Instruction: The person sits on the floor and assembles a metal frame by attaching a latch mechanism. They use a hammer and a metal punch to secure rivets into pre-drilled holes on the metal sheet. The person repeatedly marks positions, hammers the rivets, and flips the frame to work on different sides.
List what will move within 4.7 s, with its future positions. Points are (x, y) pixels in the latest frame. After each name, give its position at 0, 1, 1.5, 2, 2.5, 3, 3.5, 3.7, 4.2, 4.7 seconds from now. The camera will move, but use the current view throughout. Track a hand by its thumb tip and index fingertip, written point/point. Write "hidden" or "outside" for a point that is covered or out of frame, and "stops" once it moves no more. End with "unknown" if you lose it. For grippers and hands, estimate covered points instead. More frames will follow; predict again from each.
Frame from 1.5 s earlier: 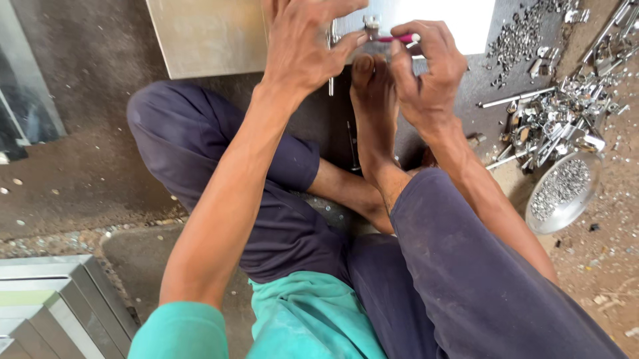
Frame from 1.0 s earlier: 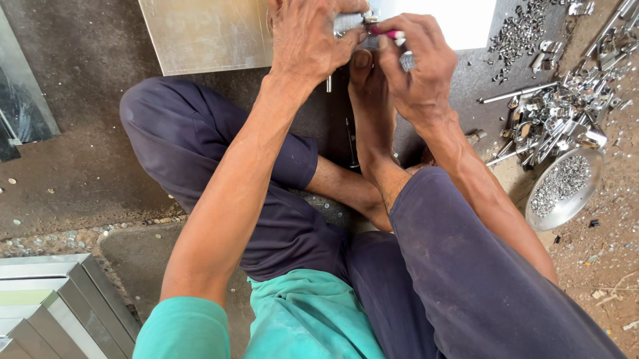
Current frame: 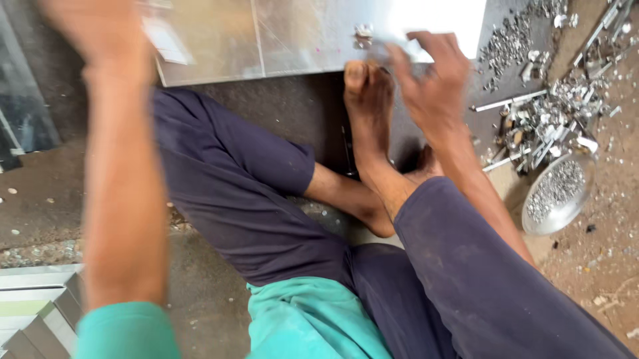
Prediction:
shiny sheet-metal door panel: (310, 30) (371, 38) (380, 26) (366, 35) stops
steel sliding latch bolt with hasp: (160, 30) outside stops
magenta marker pen: (419, 51) (430, 76) stops
wooden-handled hammer: hidden (478, 178) (478, 178) (478, 178) (488, 154) (529, 137) (494, 116) (513, 123) (512, 113) (527, 138)
round-headed steel punch: hidden hidden hidden hidden (366, 34) (376, 37) (368, 11) (395, 33) (398, 28) (385, 41)
left hand: outside (292, 39)/(303, 54) (295, 61)/(303, 60) (309, 138)/(313, 135) (363, 46)/(365, 35) (371, 46)/(383, 20) (386, 33)/(389, 27) (391, 41)/(397, 27) (397, 43)/(403, 29) (382, 52)/(383, 41)
right hand: (394, 52)/(407, 40) (511, 46)/(507, 62) (492, 43)/(482, 47) (455, 118)/(460, 111) (476, 187)/(485, 171) (492, 165)/(488, 162) (471, 159)/(476, 137) (484, 171)/(491, 148) (486, 158)/(490, 145) (488, 174)/(499, 149)

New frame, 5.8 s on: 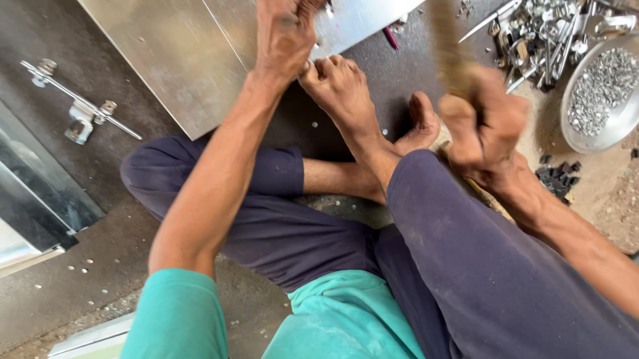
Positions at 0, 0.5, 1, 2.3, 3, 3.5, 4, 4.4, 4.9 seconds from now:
shiny sheet-metal door panel: (230, 38) (230, 38) (230, 38) (230, 38) (230, 38) (230, 38) (230, 38) (230, 38) (219, 63)
wooden-handled hammer: (448, 50) (454, 51) (480, 75) (280, 63) (247, 65) (304, 35) (313, 12) (392, 115) (295, 176)
round-headed steel punch: (318, 10) (333, 8) hidden hidden hidden hidden hidden (229, 56) hidden
left hand: outside/(326, 3) (337, 11)/outside outside unknown
right hand: (448, 96)/(447, 83) (461, 104)/(459, 94) (437, 102)/(437, 94) (351, 83)/(357, 72) (363, 69)/(369, 48) (390, 69)/(394, 62) (394, 59)/(397, 53) (443, 135)/(448, 116) (392, 42)/(385, 51)

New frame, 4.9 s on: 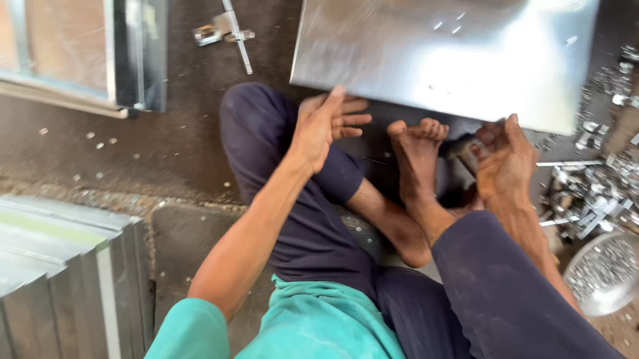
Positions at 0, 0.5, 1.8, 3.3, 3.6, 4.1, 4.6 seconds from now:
shiny sheet-metal door panel: (439, 52) (435, 43) (435, 43) (435, 43) (451, 21) outside (443, 44)
steel sliding latch bolt with hasp: (232, 22) (225, 30) (211, 67) stops
small steel latch bracket: (240, 36) hidden (370, 133) (433, 53) (436, 56) hidden hidden
rectangular iron block: hidden (420, 86) (420, 86) (420, 86) (420, 86) (420, 86) (433, 70)
left hand: (336, 86)/(350, 96) (251, 53)/(211, 21) (361, 146)/(363, 135) (423, 38)/(421, 36) (408, 81)/(399, 83) (550, 188)/(548, 175) (440, 106)/(438, 114)
right hand: (511, 118)/(495, 121) (518, 139)/(512, 134) (532, 125)/(530, 130) (452, 53)/(454, 47) (444, 82)/(453, 46) (600, 86)/outside (466, 86)/(461, 102)

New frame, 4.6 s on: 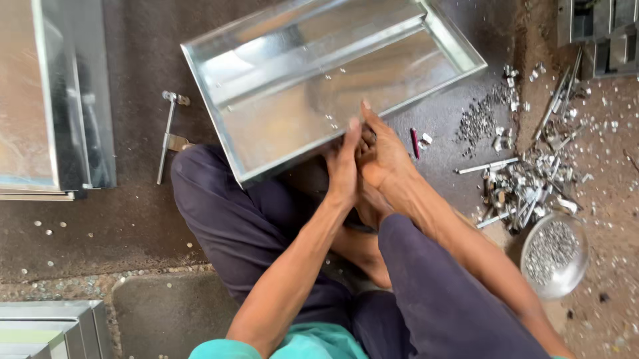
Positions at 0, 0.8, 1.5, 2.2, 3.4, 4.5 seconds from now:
shiny sheet-metal door panel: (324, 80) (301, 37) (322, 87) (318, 92) (324, 72) (341, 94)
wooden-handled hammer: (415, 180) (415, 180) (415, 180) (373, 123) (427, 66) (448, 167)
rectangular iron block: (343, 102) (354, 84) hidden hidden (347, 107) (347, 107)
left hand: (350, 126)/(353, 134) (300, 52)/(303, 58) (328, 126)/(321, 117) (321, 111)/(313, 99) (310, 95)/(312, 99) (333, 112)/(322, 96)
right hand: (366, 109)/(367, 121) (349, 68)/(369, 58) (424, 164)/(431, 159) (391, 157)/(396, 168) (397, 93)/(417, 88) (400, 155)/(400, 153)

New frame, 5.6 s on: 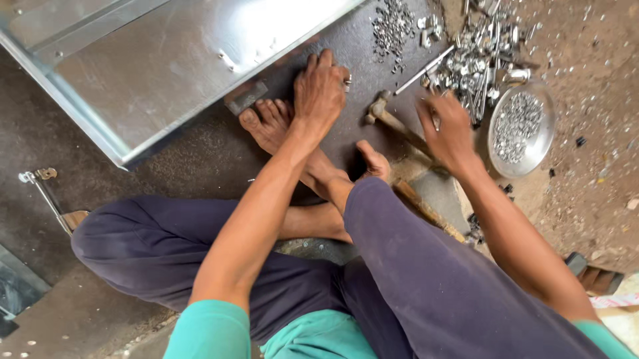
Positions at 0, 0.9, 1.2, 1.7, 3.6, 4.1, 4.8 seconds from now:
shiny sheet-metal door panel: (170, 55) (170, 55) (170, 55) (170, 55) (127, 4) (222, 45) (223, 34)
small steel latch bracket: (345, 82) (301, 84) (285, 92) (279, 114) hidden hidden hidden
left hand: (340, 79)/(345, 75) (310, 88)/(309, 87) (296, 92)/(296, 88) (284, 110)/(286, 102) (121, 96)/(88, 65) (186, 137)/(189, 129) (178, 110)/(181, 109)
right hand: (418, 109)/(423, 102) (336, 75)/(335, 72) (315, 81)/(314, 74) (303, 99)/(299, 90) (130, 29)/(139, 51) (237, 104)/(242, 104) (255, 62)/(268, 47)

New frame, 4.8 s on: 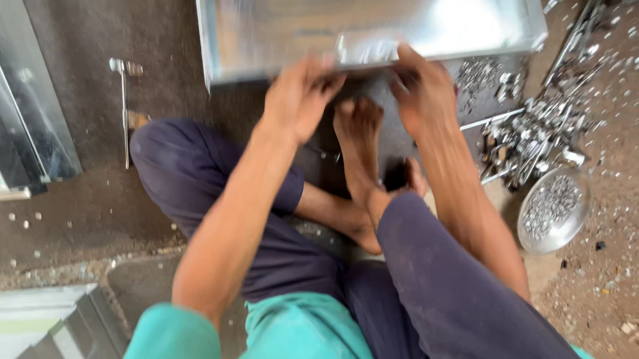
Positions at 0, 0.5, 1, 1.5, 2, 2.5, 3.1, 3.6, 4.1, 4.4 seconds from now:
shiny sheet-metal door panel: (364, 28) (336, 66) (350, 82) (355, 87) (357, 74) (345, 52) (389, 17) (381, 45) (383, 50) (380, 55)
wooden-handled hammer: (446, 152) (446, 152) (410, 137) (384, 124) (486, 171) (438, 162) (430, 152) (422, 142) (430, 141) (386, 107)
left hand: (317, 69)/(317, 70) (319, 120)/(313, 105) (328, 123)/(329, 114) (327, 122)/(328, 115) (324, 118)/(326, 112) (316, 89)/(324, 83) (334, 22)/(335, 22) (254, 30)/(256, 65) (294, 56)/(260, 41) (292, 55)/(264, 47)
right hand: (402, 60)/(414, 53) (412, 136)/(431, 126) (407, 178)/(417, 180) (399, 154)/(413, 167) (351, 131)/(364, 114) (457, 196)/(470, 198) (334, 110)/(337, 81) (434, 149)/(451, 129) (447, 179)/(448, 170) (424, 157)/(419, 150)

